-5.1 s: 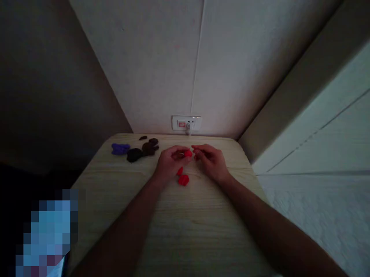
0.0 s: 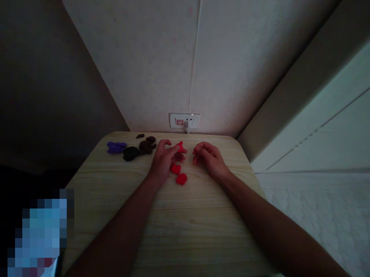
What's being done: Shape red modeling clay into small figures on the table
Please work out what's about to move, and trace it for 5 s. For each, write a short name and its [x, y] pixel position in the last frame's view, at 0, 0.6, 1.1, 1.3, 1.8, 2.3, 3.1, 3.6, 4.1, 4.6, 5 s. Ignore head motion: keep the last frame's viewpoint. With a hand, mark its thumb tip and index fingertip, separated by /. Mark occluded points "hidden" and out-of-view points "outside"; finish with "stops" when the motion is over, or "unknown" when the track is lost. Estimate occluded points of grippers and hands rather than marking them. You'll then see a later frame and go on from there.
left hand: [181, 146]/[170, 145] [180, 146]/[170, 147] [185, 147]/[181, 143] [187, 149]/[185, 144] [182, 152]/[178, 146] [189, 155]/[181, 146] [188, 153]/[183, 148] [188, 153]/[183, 148] [190, 154]/[184, 150] [189, 154]/[183, 150] [188, 150]/[182, 146]
right hand: [195, 149]/[196, 151] [193, 148]/[193, 153] [192, 149]/[193, 153] [192, 149]/[193, 152] [188, 158]/[190, 154] [187, 156]/[188, 155] [186, 156]/[191, 156] [186, 157]/[186, 157] [188, 158]/[188, 159] [187, 156]/[188, 160] [190, 151]/[191, 155]

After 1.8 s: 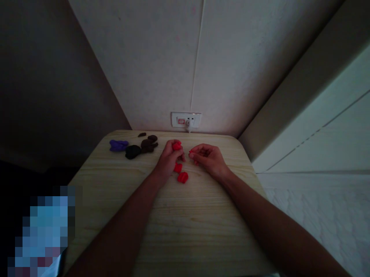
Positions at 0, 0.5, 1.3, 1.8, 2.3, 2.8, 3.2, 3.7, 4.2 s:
left hand: [184, 150]/[180, 144] [190, 153]/[183, 144] [189, 151]/[184, 146] [190, 151]/[184, 146] [191, 152]/[186, 148] [191, 152]/[185, 148] [189, 149]/[183, 144] [190, 151]/[184, 145] [192, 152]/[186, 146]

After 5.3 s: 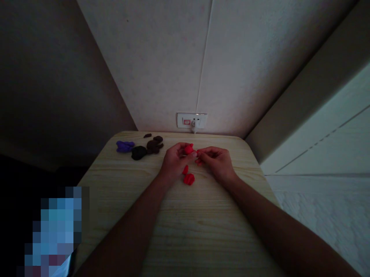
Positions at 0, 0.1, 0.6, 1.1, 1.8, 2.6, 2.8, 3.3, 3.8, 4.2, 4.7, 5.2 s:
right hand: [196, 153]/[197, 153] [197, 152]/[197, 153] [196, 156]/[196, 155] [198, 158]/[198, 161] [194, 155]/[194, 157] [197, 152]/[197, 157] [196, 152]/[198, 156] [193, 155]/[194, 155] [195, 153]/[196, 157] [195, 157]/[193, 161] [196, 155]/[196, 158] [197, 152]/[197, 157]

